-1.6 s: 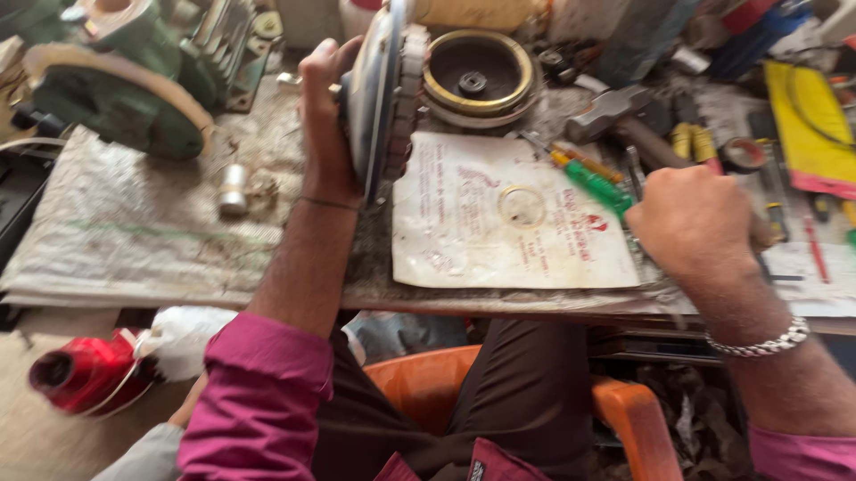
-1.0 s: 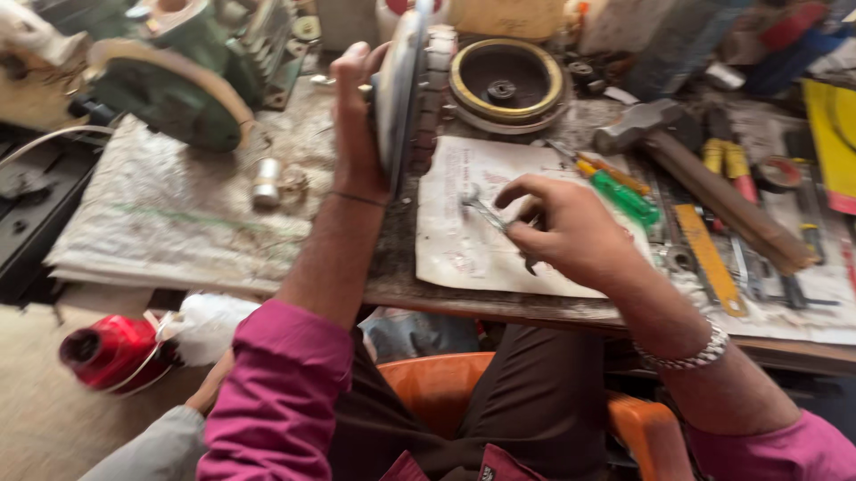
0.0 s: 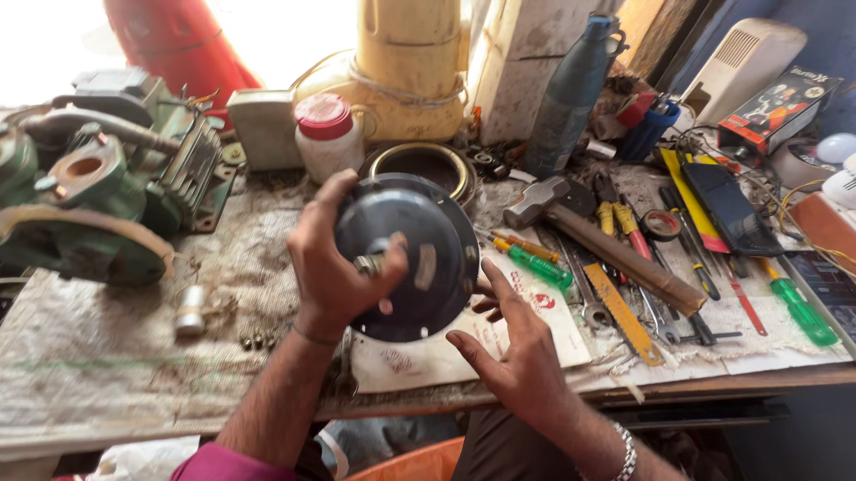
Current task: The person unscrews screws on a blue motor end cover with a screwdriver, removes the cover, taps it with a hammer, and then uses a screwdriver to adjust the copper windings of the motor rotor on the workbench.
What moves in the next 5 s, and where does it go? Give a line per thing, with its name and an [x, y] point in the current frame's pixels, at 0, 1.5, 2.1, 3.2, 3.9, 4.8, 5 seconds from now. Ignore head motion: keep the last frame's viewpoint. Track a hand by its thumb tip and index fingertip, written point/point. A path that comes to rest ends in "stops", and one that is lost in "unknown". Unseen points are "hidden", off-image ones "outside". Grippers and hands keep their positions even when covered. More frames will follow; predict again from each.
blue motor end cover: [405, 258] [416, 289] [413, 290] [417, 302] [438, 333] [442, 336] [442, 342]
copper-wound rotor with shaft: [370, 266] [411, 272] [400, 268] [408, 276] hidden hidden [439, 298]
left hand: [391, 237]/[352, 180] [442, 284]/[380, 194] [430, 271]/[398, 240] [431, 286]/[415, 273] [454, 312]/[427, 309] [467, 311]/[439, 303] [468, 328]/[442, 278]
right hand: [450, 337]/[488, 259] [459, 334]/[490, 264] [455, 334]/[488, 266] [459, 339]/[495, 267] [474, 367]/[511, 288] [480, 370]/[517, 291] [483, 366]/[517, 290]

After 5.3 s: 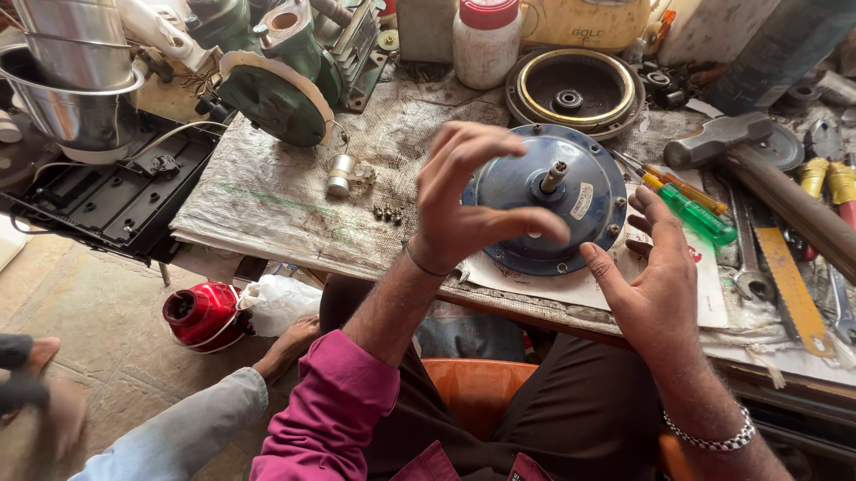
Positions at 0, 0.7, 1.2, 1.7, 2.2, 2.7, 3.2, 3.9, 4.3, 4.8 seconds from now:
blue motor end cover: [551, 199] [563, 204] [568, 207] [567, 207] [564, 208] [559, 204] [568, 209] [583, 190] [570, 181] [562, 200]
copper-wound rotor with shaft: [551, 179] [562, 178] [571, 171] [573, 176] [572, 169] [563, 181] [565, 181] [566, 168] [573, 163] [566, 166]
left hand: [565, 240]/[523, 137] [558, 196]/[548, 146] [584, 187]/[567, 167] [577, 196]/[594, 155] [596, 192]/[592, 156] [559, 162]/[538, 118] [562, 199]/[550, 169] [576, 180]/[562, 178] [595, 191]/[517, 97] [595, 182]/[506, 96]
right hand: [585, 250]/[643, 189] [588, 254]/[649, 191] [593, 253]/[652, 191] [593, 256]/[651, 194] [594, 254]/[654, 192] [595, 256]/[656, 193] [597, 256]/[657, 194] [594, 240]/[652, 178] [591, 235]/[648, 174] [709, 213]/[761, 168]

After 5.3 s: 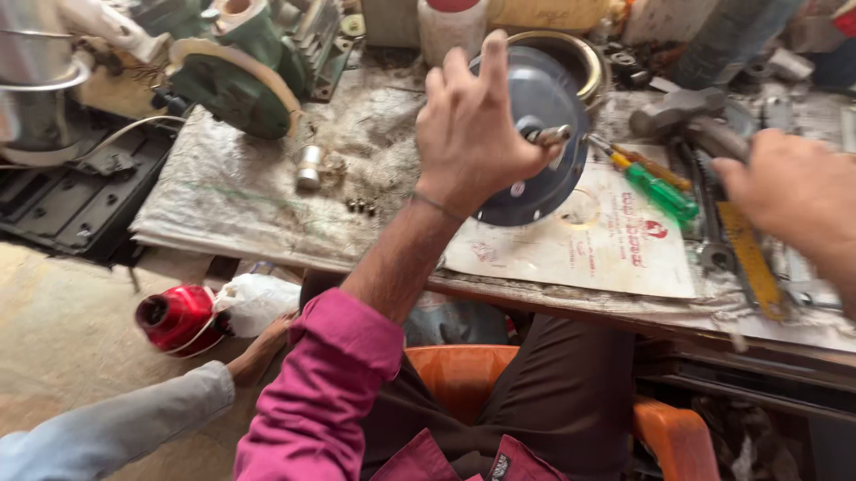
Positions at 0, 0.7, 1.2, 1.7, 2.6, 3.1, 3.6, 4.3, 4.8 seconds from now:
blue motor end cover: [526, 136] [526, 112] [518, 109] [519, 112] [525, 107] [492, 132] [412, 49] outside [529, 62]
copper-wound rotor with shaft: [547, 136] [551, 112] [540, 112] [542, 115] [521, 137] [511, 148] [471, 156] [491, 155] [550, 198]
wooden-handled hammer: [716, 136] [749, 160] [838, 193] [822, 185] [641, 199] [810, 91] [707, 134] [719, 161] [719, 161]
left hand: [552, 134]/[493, 30] [552, 107]/outside [544, 104]/[492, 2] [550, 111]/outside [558, 88]/outside [490, 24]/[474, 66] outside [389, 14]/[375, 13] [527, 102]/[537, 97]
right hand: [715, 162]/[762, 167] [696, 234]/[706, 193] [732, 223]/[734, 189] [678, 240]/[684, 206] [633, 261]/[647, 237] [757, 171]/[782, 171] [688, 152]/[716, 128] [502, 104]/[520, 108] [566, 159]/[581, 152]

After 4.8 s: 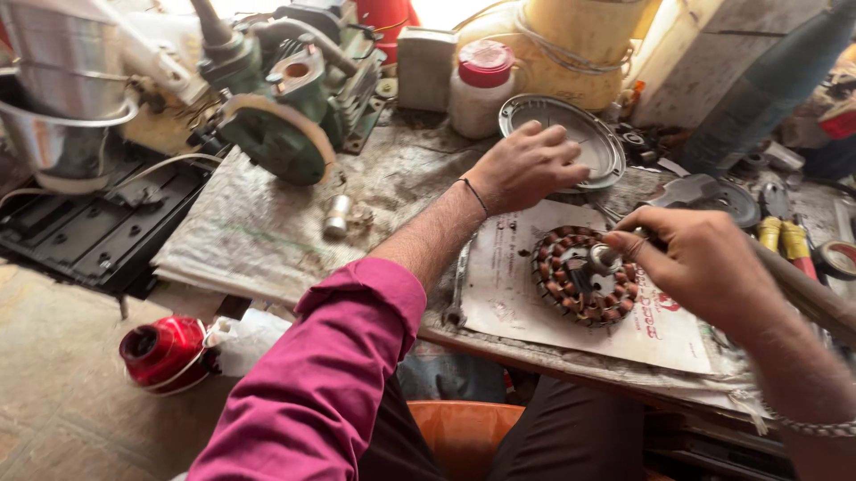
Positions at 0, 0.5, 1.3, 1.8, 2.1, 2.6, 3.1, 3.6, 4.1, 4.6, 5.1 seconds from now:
copper-wound rotor with shaft: [586, 274] [591, 267] [548, 262] [555, 265] [553, 271] [552, 267] [556, 268] [557, 268] [556, 269] [557, 272] [559, 278]
left hand: [562, 175]/[572, 172] [547, 289]/[534, 171] [543, 310]/[502, 199] [543, 312]/[499, 208] [544, 321]/[511, 216] [552, 314]/[508, 215] [555, 316]/[520, 221] [543, 305]/[508, 227] [543, 304]/[510, 228] [545, 307]/[513, 232] [550, 315]/[522, 238]
right hand: [610, 240]/[622, 232] [617, 239]/[625, 225] [558, 317]/[605, 208] [584, 311]/[610, 215] [577, 313]/[607, 219] [617, 270]/[617, 227] [620, 275]/[620, 228] [614, 286]/[631, 232] [599, 292]/[623, 237] [601, 287]/[621, 248] [599, 306]/[605, 282]

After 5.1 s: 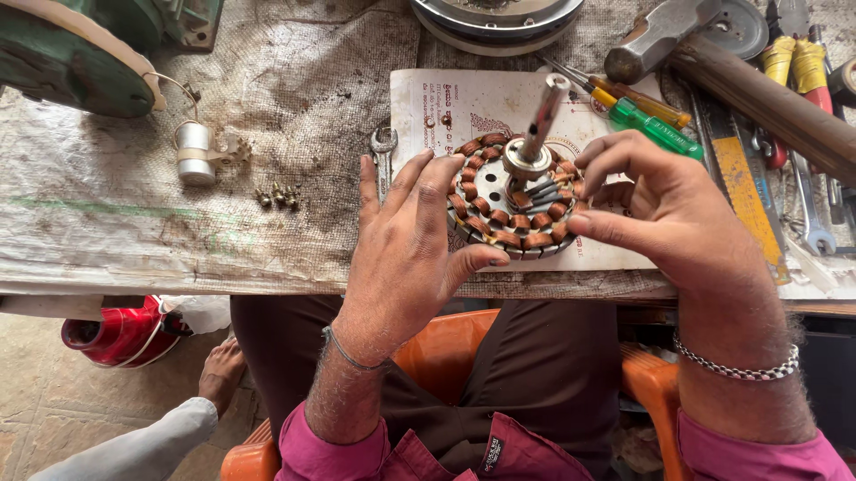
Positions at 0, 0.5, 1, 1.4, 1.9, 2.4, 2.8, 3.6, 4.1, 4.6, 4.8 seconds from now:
amber tester screwdriver: [642, 100] [642, 100] [642, 100] [642, 100] [642, 100] [642, 100] [642, 100] [642, 100] [642, 100] [642, 100] [623, 103]
green-handled screwdriver: [639, 120] [639, 120] [639, 120] [639, 120] [639, 120] [639, 120] [639, 120] [639, 120] [639, 120] [639, 120] [627, 135]
left hand: [507, 259]/[452, 152] [499, 260]/[449, 149] [484, 272]/[477, 225] [497, 264]/[482, 238] [508, 268]/[487, 250] [482, 267]/[484, 249] [492, 278]/[486, 253] [487, 277]/[481, 242] [495, 278]/[483, 230] [505, 282]/[476, 211] [503, 281]/[476, 218]
right hand: [574, 231]/[581, 195] [585, 245]/[572, 219] [571, 251]/[557, 228] [578, 235]/[562, 214] [580, 234]/[568, 213] [576, 236]/[567, 212] [578, 237]/[567, 214] [580, 240]/[568, 216] [696, 158]/[710, 115] [646, 156]/[651, 125] [644, 155]/[651, 130]

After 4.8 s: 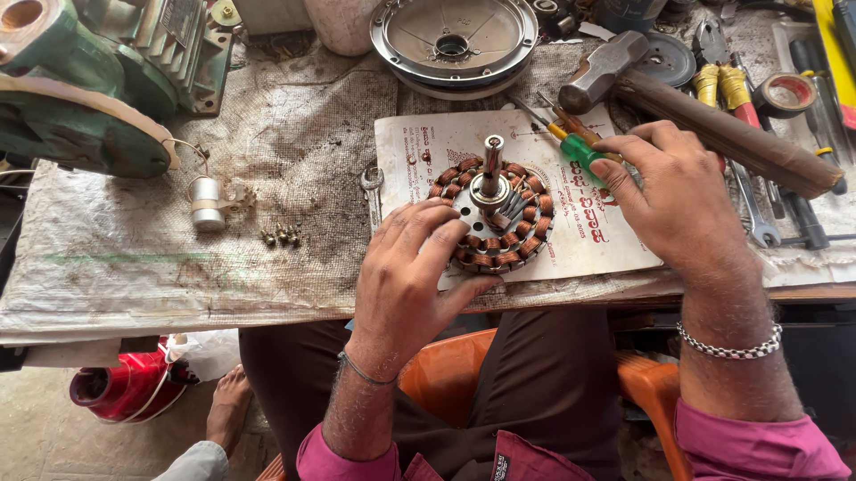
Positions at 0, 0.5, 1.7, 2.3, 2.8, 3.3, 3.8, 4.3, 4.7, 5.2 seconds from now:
amber tester screwdriver: [578, 128] [586, 152] [586, 152] [582, 149] [634, 152] [666, 161] [600, 201] [533, 249] [525, 253] [523, 258]
left hand: [490, 282]/[461, 230] [450, 271]/[462, 221] [467, 271]/[456, 196] [461, 276]/[462, 200] [480, 279]/[465, 202] [470, 274]/[476, 262] [470, 278]/[472, 266] [466, 278]/[472, 262] [465, 279]/[467, 264] [477, 287]/[469, 265]
right hand: [597, 169]/[601, 148] [608, 176]/[608, 155] [525, 270]/[522, 249] [607, 182]/[595, 158] [645, 167]/[655, 145] [706, 158]/[696, 139] [571, 214]/[572, 195] [536, 262]/[519, 235] [537, 264]/[514, 236] [533, 272]/[512, 243]

